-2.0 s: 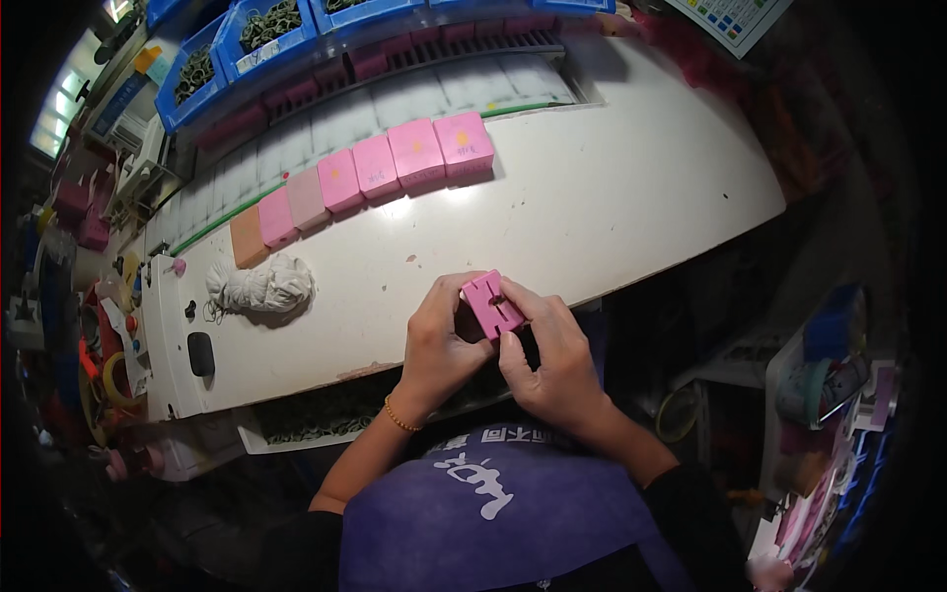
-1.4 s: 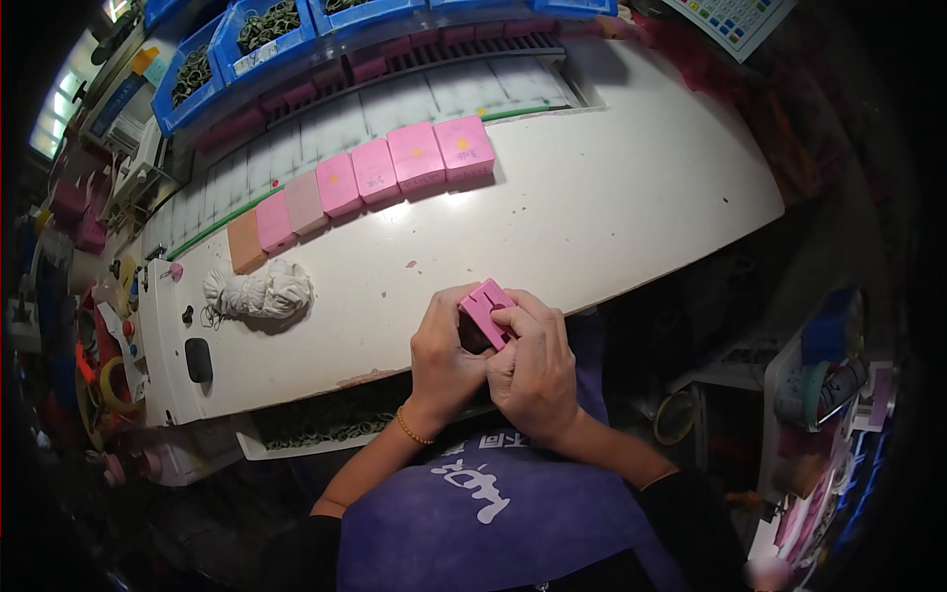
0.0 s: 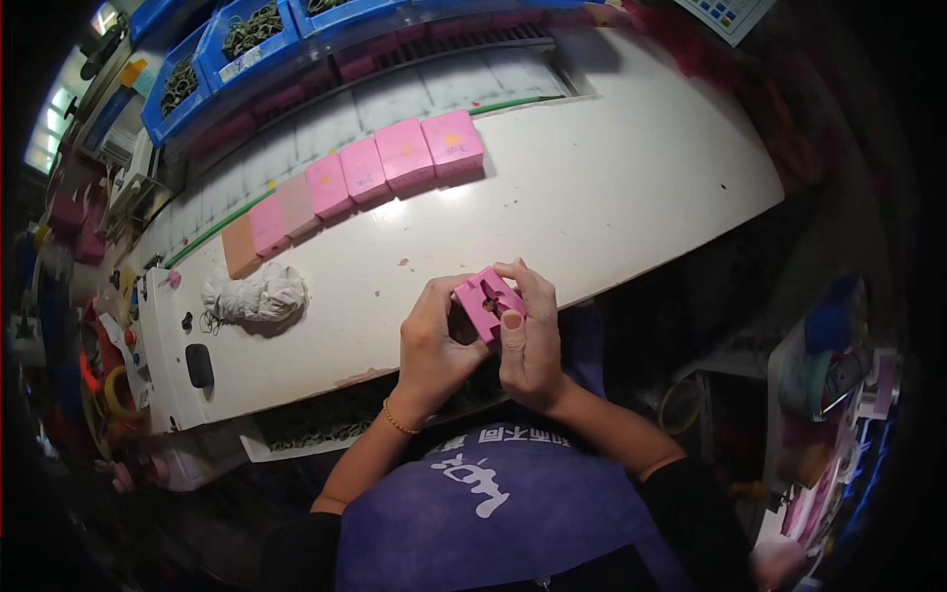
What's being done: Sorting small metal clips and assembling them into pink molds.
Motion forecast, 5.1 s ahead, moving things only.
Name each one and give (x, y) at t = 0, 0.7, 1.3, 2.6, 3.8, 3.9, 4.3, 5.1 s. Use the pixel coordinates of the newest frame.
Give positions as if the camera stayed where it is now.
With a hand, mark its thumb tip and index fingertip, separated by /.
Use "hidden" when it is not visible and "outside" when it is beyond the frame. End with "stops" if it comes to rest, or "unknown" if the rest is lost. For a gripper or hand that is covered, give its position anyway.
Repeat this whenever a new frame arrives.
pink rubber mold: (488, 303) (482, 310) (473, 307) (472, 305) (468, 316) (476, 309) (478, 298) (481, 293)
dark green double ring piece: hidden hidden (473, 305) (472, 304) (469, 310) (464, 310) (481, 304) (517, 268)
left hand: (497, 323)/(474, 284) (506, 327)/(472, 286) (500, 328)/(466, 287) (500, 328)/(465, 285) (476, 327)/(452, 283) (470, 328)/(446, 285) (484, 332)/(464, 268) (477, 325)/(457, 267)
right hand: (503, 317)/(508, 267) (471, 262)/(466, 270) (485, 273)/(462, 279) (494, 264)/(464, 276) (503, 272)/(490, 274) (517, 260)/(506, 268) (494, 325)/(491, 283) (523, 278)/(522, 281)

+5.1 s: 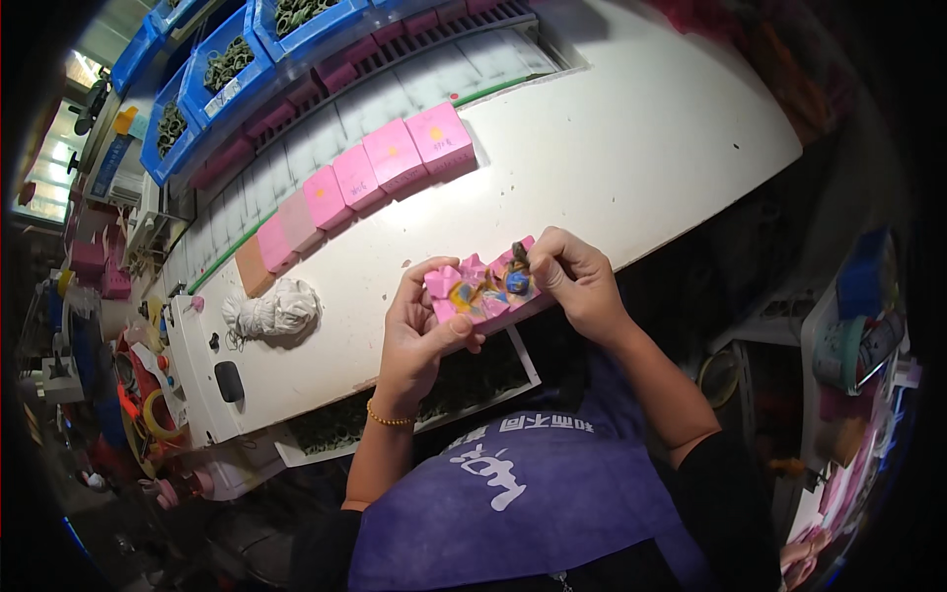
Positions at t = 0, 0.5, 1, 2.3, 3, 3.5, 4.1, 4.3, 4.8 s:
pink rubber mold: (482, 287) (382, 295) (272, 396) (268, 318) (285, 351) (291, 357) (327, 325) (315, 320) (217, 248)
dark green double ring piece: (519, 258) (490, 141) (490, 141) (490, 141) (490, 141) (490, 141) (490, 141) (490, 141) (506, 140)
knotted white cloth pouch: (272, 312) (272, 312) (272, 312) (182, 272) (501, 249) (615, 163) stops
left hand: (480, 321)/(458, 263) (451, 319)/(428, 282) (443, 345)/(410, 336) (448, 361)/(386, 246) (459, 368)/(367, 233) (425, 327)/(373, 264) (380, 303)/(354, 277) (422, 311)/(381, 265) (324, 235)/(287, 217)
right hand: (523, 268)/(524, 271) (502, 229)/(505, 182) (485, 282)/(452, 247) (249, 297)/(206, 285) (542, 296)/(488, 280) (446, 332)/(428, 248) (545, 215)/(540, 183) (568, 167)/(560, 140) (507, 158)/(509, 130)

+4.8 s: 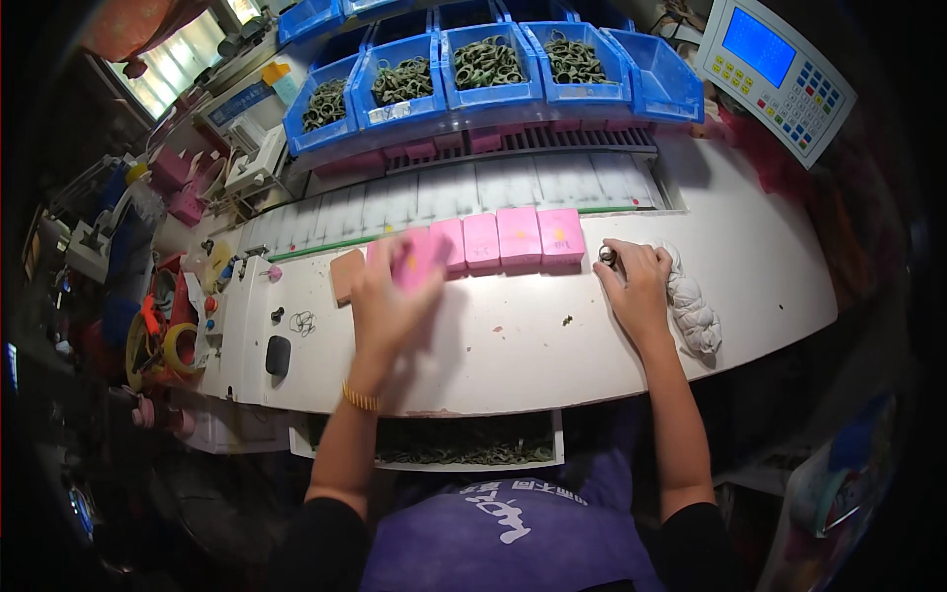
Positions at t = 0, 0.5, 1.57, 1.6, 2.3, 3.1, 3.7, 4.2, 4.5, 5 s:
pink rubber mold: (420, 262) (389, 185) (292, 237) (292, 237) (292, 237) (292, 237) hidden hidden hidden hidden
dark green double ring piece: (607, 256) (613, 253) (608, 274) (593, 286) (520, 372) (529, 399) stops
left hand: (436, 275)/(408, 245) (388, 190)/(375, 179) (393, 273)/(393, 256) (419, 299)/(430, 285) (511, 375)/(528, 374) (516, 385)/(515, 411) (524, 395)/(518, 402) stops
right hand: (601, 270)/(610, 247) (602, 266)/(617, 232) (595, 288)/(610, 249) (584, 300)/(600, 257) (558, 348)/(568, 299) (544, 401)/(535, 379) (545, 409)/(535, 405) (541, 411)/(532, 404) stops

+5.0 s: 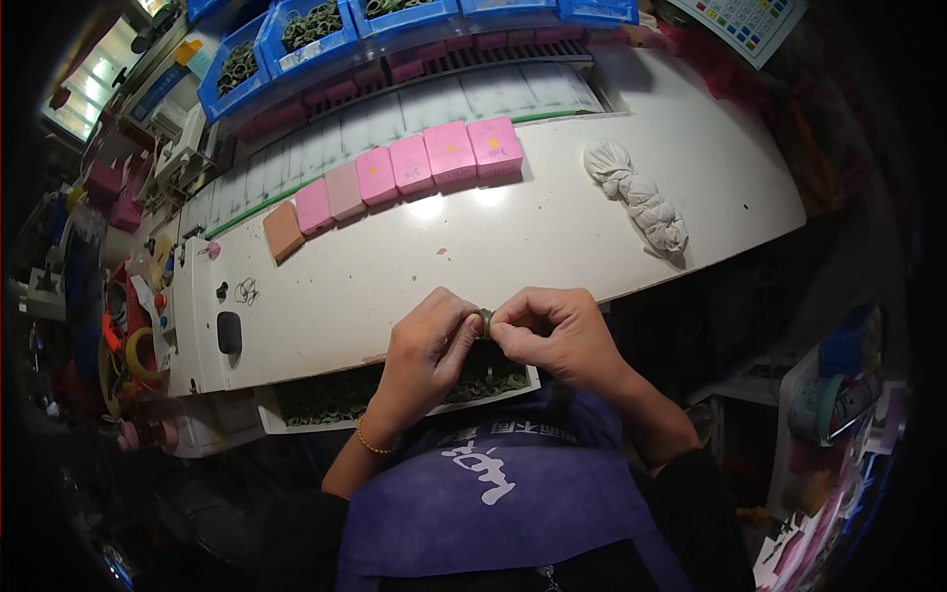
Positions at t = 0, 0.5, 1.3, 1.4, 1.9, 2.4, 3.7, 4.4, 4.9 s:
dark green double ring piece: (484, 323) (485, 318) (480, 315) (480, 315) (480, 314) (483, 320) (397, 46) (423, 31) outside
left hand: (478, 319)/(474, 322) (475, 315)/(476, 317) (466, 314)/(466, 307) (461, 311)/(465, 306) (468, 308)/(480, 331) (476, 312)/(475, 342) (390, 45)/(397, 49) (398, 48)/(395, 25) outside
right hand: (495, 334)/(491, 333) (504, 324)/(496, 323) (491, 324)/(490, 328) (493, 325)/(490, 330) (526, 301)/(524, 289) (499, 333)/(495, 326) (577, 195)/(562, 192) (577, 188)/(563, 189) (570, 189)/(557, 188)

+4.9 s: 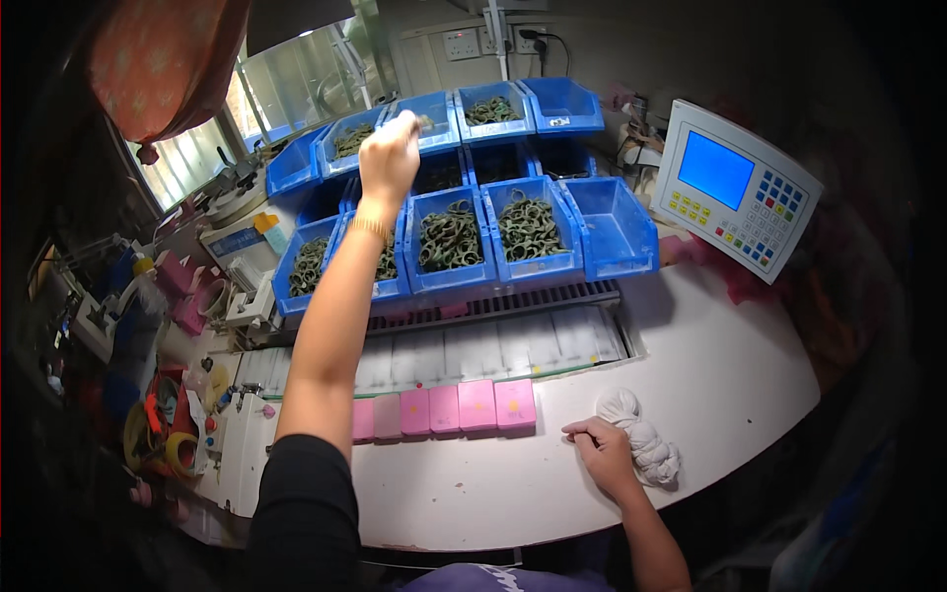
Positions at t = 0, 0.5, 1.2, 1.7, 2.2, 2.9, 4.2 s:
pink rubber mold: (515, 404) (519, 402) (496, 502) (540, 491) (540, 491) (540, 491) (477, 509)
bunch of pink and tan molds: (684, 250) (684, 250) (684, 250) (684, 250) (648, 251) (719, 355) (690, 408)
left hand: (415, 127)/(417, 127) (517, 430)/(508, 370) (506, 511)/(490, 456) (604, 370)/(621, 317) (620, 279)/(605, 236) (699, 390)/(695, 336) (480, 543)/(456, 498)
right hand: (579, 432)/(568, 431) (571, 424)/(572, 407) (612, 443)/(617, 438) (698, 257)/(708, 249) (660, 231)/(666, 218) (734, 346)/(733, 335) (513, 507)/(515, 458)

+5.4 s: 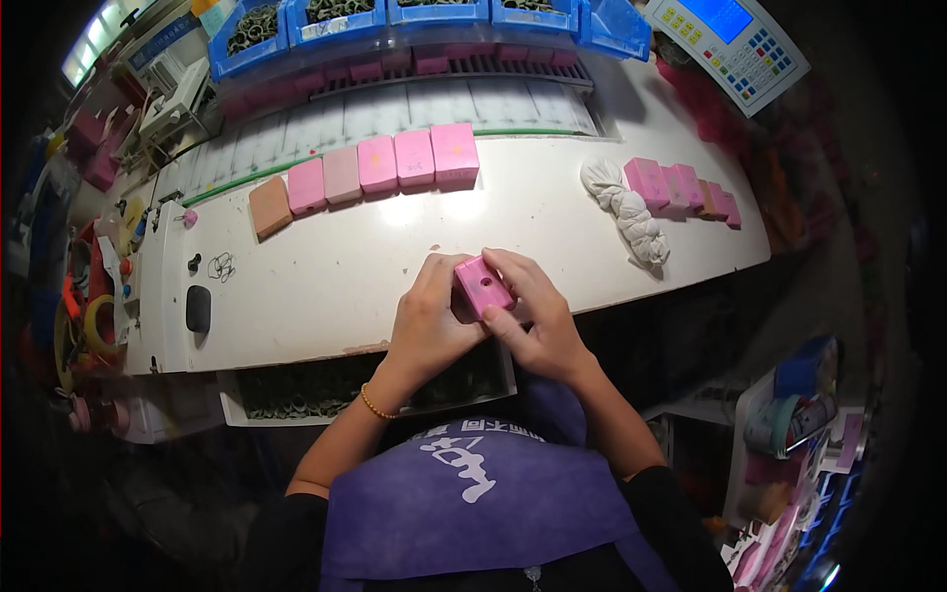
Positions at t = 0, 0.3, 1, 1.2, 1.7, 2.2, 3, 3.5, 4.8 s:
pink rubber mold: (484, 286) (484, 298) (489, 295) (481, 296) (485, 300) (494, 299) (498, 281) stops
left hand: (494, 309)/(476, 261) (489, 324)/(475, 278) (488, 323)/(476, 277) (488, 324)/(475, 276) (496, 322)/(472, 284) (485, 333)/(473, 268) (485, 316)/(481, 278) (482, 317)/(475, 290) (464, 314)/(470, 298)
right hand: (497, 303)/(493, 250) (495, 325)/(491, 258) (500, 324)/(520, 261) (495, 322)/(503, 258) (484, 253)/(470, 223) (472, 326)/(474, 260) (489, 301)/(498, 238) (497, 298)/(500, 240) (503, 288)/(498, 242)

